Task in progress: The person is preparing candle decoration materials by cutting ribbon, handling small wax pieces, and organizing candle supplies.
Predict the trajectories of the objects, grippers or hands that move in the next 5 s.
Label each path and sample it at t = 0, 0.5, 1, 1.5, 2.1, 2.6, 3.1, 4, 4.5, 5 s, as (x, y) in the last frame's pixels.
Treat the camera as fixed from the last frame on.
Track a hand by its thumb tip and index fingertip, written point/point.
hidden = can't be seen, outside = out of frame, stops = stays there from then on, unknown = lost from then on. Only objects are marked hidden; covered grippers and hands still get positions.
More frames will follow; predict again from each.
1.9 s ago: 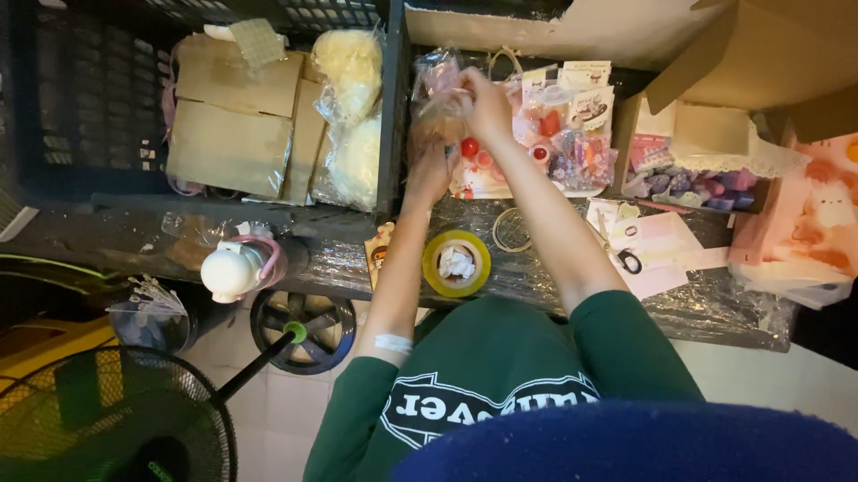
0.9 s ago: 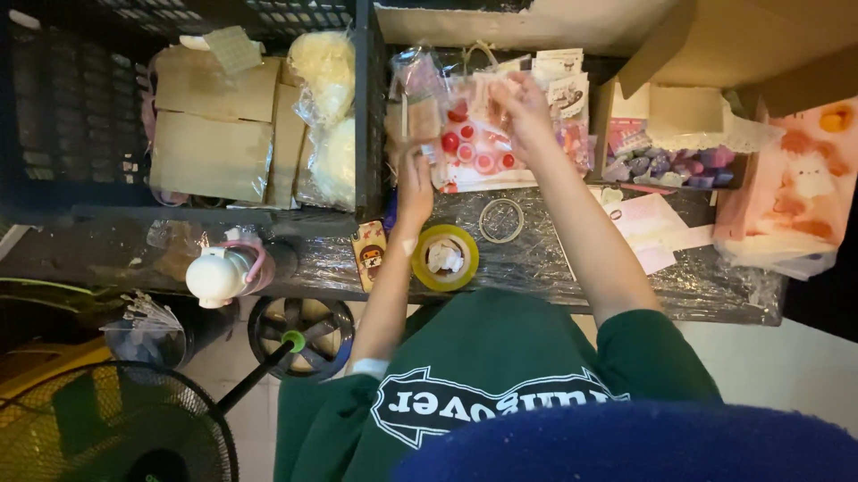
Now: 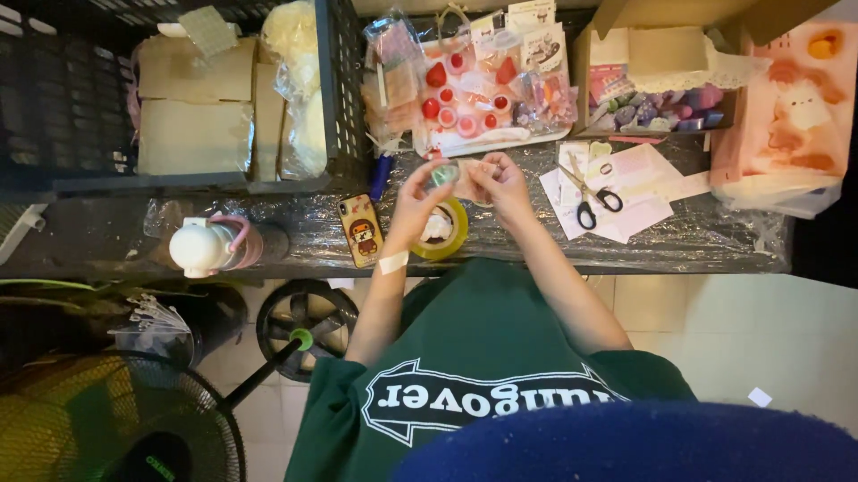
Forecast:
small clear plastic pouch: (471, 177) (473, 187) (467, 192) (462, 189) (459, 196) (456, 195) (452, 199) (447, 192) (441, 186) (438, 184)
small pale green wax piece: (444, 174) (455, 195) (460, 197) (465, 192) (459, 200) hidden hidden hidden hidden hidden
left hand: (450, 187)/(446, 162) (442, 191)/(450, 176) (445, 190)/(447, 182) (437, 185)/(453, 185) (447, 197)/(449, 186) (441, 196)/(436, 184) (439, 197)/(425, 189) (439, 193)/(434, 188) (433, 198)/(415, 176) (432, 198)/(403, 174)
right hand: (475, 169)/(483, 164) (481, 178)/(489, 169) (474, 183)/(480, 173) (476, 179)/(460, 176) (472, 196)/(466, 185) (474, 188)/(469, 182) (469, 192)/(473, 183) (458, 195)/(463, 192) (463, 207)/(474, 179) (472, 235)/(475, 230)

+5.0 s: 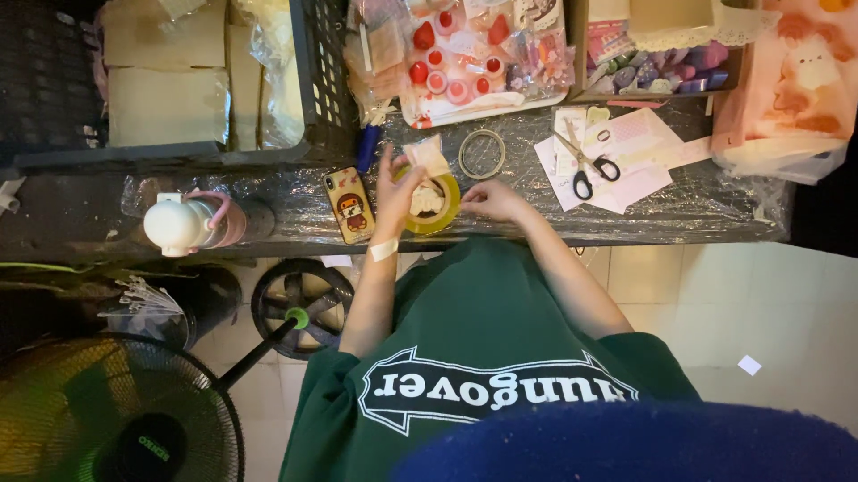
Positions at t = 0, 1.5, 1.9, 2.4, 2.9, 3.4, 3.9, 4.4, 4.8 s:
small clear plastic pouch: (426, 155) (435, 162) (442, 161) (443, 156) (535, 60) (533, 66) (528, 125) (518, 139) (518, 139)
left hand: (420, 170)/(390, 145) (438, 179)/(430, 146) (440, 180)/(431, 143) (437, 173)/(427, 143) (425, 165)/(422, 150) (405, 160)/(406, 145) (426, 189)/(406, 157) (429, 177)/(416, 159) (453, 193)/(432, 165)
right hand: (463, 209)/(466, 204) (451, 177)/(453, 167) (450, 177)/(452, 137) (453, 176)/(444, 150) (545, 63)/(540, 33) (522, 77)/(554, 38) (512, 140)/(523, 128) (437, 162)/(432, 154) (450, 169)/(451, 164)

